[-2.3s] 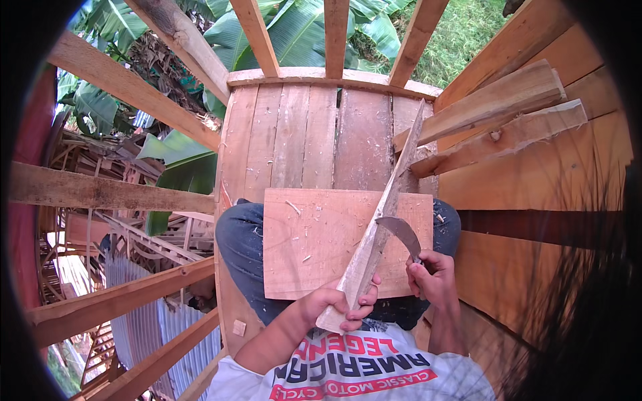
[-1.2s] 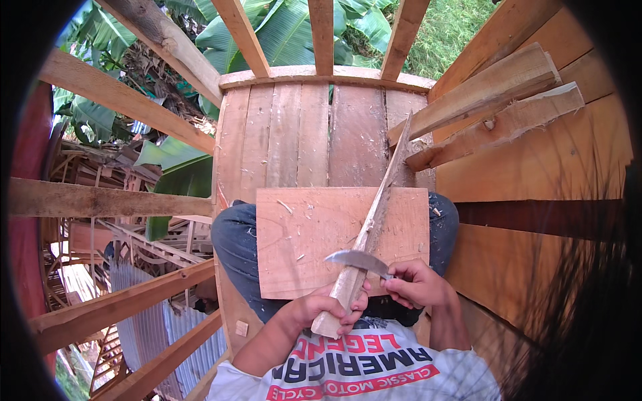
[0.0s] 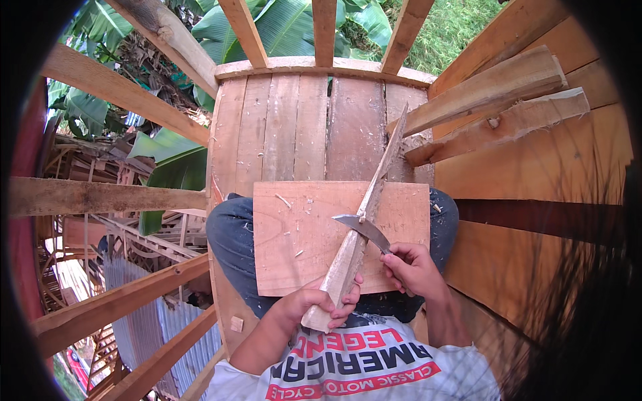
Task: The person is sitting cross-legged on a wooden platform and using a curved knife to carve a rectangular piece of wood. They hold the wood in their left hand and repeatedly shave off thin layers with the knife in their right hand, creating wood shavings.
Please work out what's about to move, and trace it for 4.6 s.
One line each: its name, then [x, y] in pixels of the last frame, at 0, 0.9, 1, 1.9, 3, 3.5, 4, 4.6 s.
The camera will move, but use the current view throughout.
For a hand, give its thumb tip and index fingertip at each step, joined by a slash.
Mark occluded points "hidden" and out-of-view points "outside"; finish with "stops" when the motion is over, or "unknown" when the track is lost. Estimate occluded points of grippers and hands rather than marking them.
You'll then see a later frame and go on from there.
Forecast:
curved knife with dark handle: [373, 234] [376, 242] [377, 241] [381, 231] [378, 228] [378, 225] [368, 255] [361, 259]
right hand: [385, 258]/[382, 263] [387, 269]/[383, 275] [389, 263]/[387, 270] [397, 251]/[393, 256] [387, 256]/[387, 265] [389, 248]/[385, 254] [384, 275]/[383, 277] [386, 276]/[379, 272]

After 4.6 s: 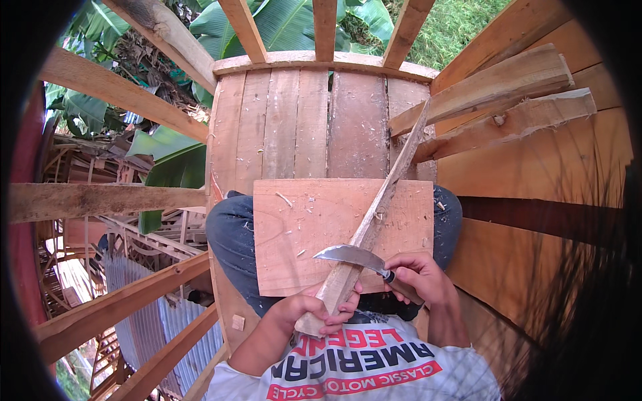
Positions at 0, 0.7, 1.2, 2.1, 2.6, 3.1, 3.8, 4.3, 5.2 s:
curved knife with dark handle: [363, 258] [377, 235] [372, 243] [412, 208] [378, 249] [377, 248] [387, 225] [412, 203] [371, 248]
right hand: [389, 274]/[382, 271] [387, 270]/[381, 265] [386, 273]/[382, 270] [409, 244]/[409, 236] [395, 290]/[382, 277] [396, 279]/[386, 274] [402, 258]/[394, 256] [412, 240]/[413, 226] [391, 279]/[381, 274]

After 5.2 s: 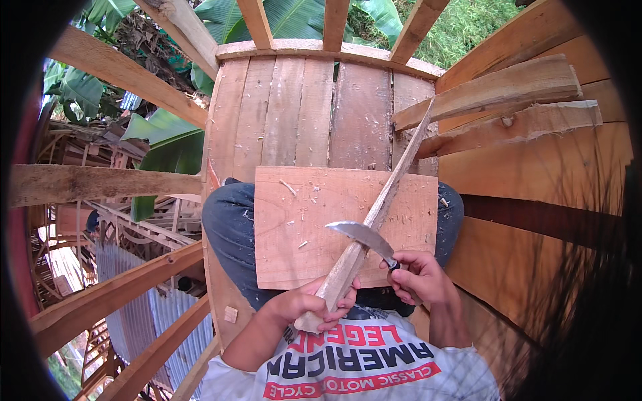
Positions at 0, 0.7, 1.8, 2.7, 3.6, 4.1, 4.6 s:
long tapered piece of wood: [372, 223] [362, 223] [353, 224] [358, 225] [355, 226] [358, 228] [361, 226]
curved knife with dark handle: [373, 241] [444, 192] [356, 260] [431, 176] [378, 213] [417, 168] [382, 211]
right hand: [393, 274]/[382, 268] [431, 229]/[429, 221] [364, 271]/[391, 270] [428, 187]/[447, 207] [377, 225]/[410, 226] [416, 179]/[440, 199] [381, 223]/[413, 224]

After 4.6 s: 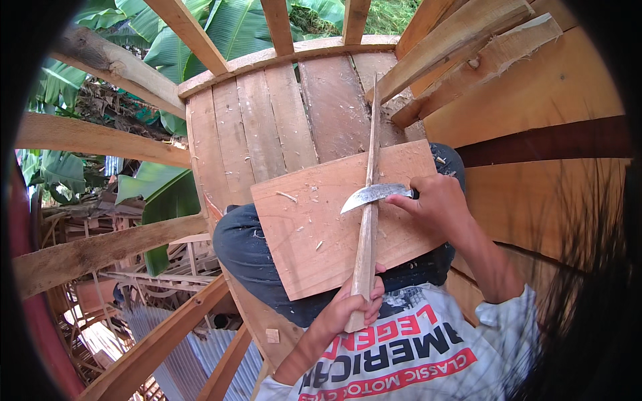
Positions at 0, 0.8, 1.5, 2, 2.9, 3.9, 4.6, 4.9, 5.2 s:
long tapered piece of wood: [369, 213] [370, 212] [377, 207] [381, 213] [377, 210] [383, 206] [377, 211] [378, 214] [373, 211]
curved knife with dark handle: [385, 191] [388, 178] [387, 219] [438, 128] [384, 215] [421, 177] [394, 238] [407, 201] [403, 195]
right hand: [388, 203]/[419, 194] [391, 195]/[420, 195] [397, 230]/[425, 222] [441, 136]/[461, 157] [391, 222]/[418, 217] [427, 193]/[445, 204] [400, 247]/[426, 237] [414, 213]/[439, 210] [410, 203]/[436, 204]

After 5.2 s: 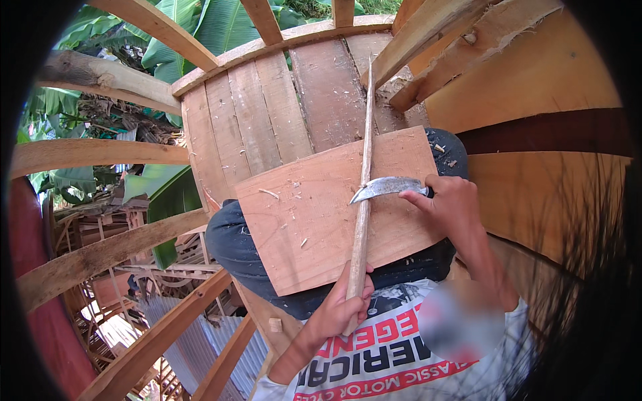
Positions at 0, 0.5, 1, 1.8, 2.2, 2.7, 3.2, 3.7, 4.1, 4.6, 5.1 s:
long tapered piece of wood: [364, 203] [370, 199] [376, 202] [379, 201] [369, 202] [369, 207] [368, 208] [363, 208] [360, 206] [269, 189] [289, 233]
curved knife with dark handle: [396, 184] [385, 199] [398, 190] [384, 205] [386, 227] [386, 192] [385, 232] [377, 252] [412, 199] [395, 238] [436, 167]
left hand: [364, 303]/[370, 269] [369, 307]/[372, 272] [372, 306]/[375, 270] [371, 303]/[372, 270] [365, 307]/[374, 274] [362, 311]/[375, 278] [364, 304]/[374, 275] [367, 309]/[376, 272] [361, 317]/[378, 274] [366, 281]/[358, 217] [406, 263]/[390, 214]
right hand: [402, 194]/[434, 194] [392, 214]/[423, 206] [410, 194]/[438, 196] [393, 215]/[426, 216] [394, 237]/[422, 234] [391, 204]/[424, 199] [391, 242]/[418, 236] [384, 262]/[417, 244] [420, 208]/[442, 217] [387, 264]/[385, 253] [415, 230]/[402, 223]

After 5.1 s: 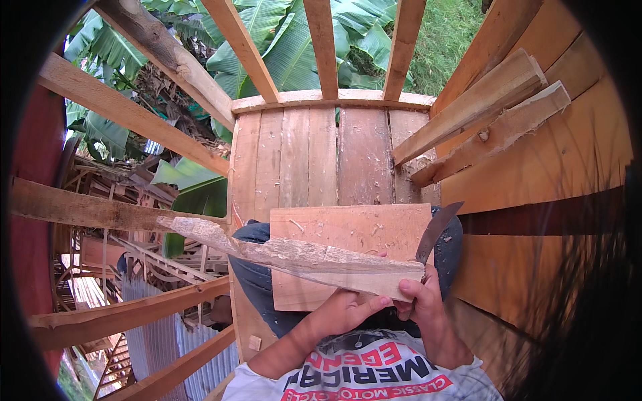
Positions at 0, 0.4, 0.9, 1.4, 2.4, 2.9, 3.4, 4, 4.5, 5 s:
long tapered piece of wood: [306, 259] [339, 273] [351, 265] [350, 264] [334, 273] [334, 287] [328, 318] [330, 318] [334, 319] [335, 322]
curved knife with dark handle: [431, 237] [450, 217] [439, 245] [394, 256] [386, 261] [371, 282] [357, 303] [382, 272] [358, 309] [385, 292]
left hand: [390, 305]/[387, 266] [346, 300]/[333, 257] [356, 296]/[327, 275] [358, 294]/[326, 279] [336, 308]/[317, 292] [339, 314]/[320, 301] [330, 340]/[314, 337] [332, 340]/[318, 337] [337, 343]/[313, 338] [339, 345]/[313, 338]
right hand: [403, 281]/[395, 275] [437, 263]/[425, 256] [438, 253]/[428, 273] [397, 266]/[424, 268] [387, 267]/[415, 269] [376, 290]/[400, 287] [363, 311]/[391, 308] [384, 282]/[410, 286] [372, 310]/[399, 310] [389, 305]/[414, 307]

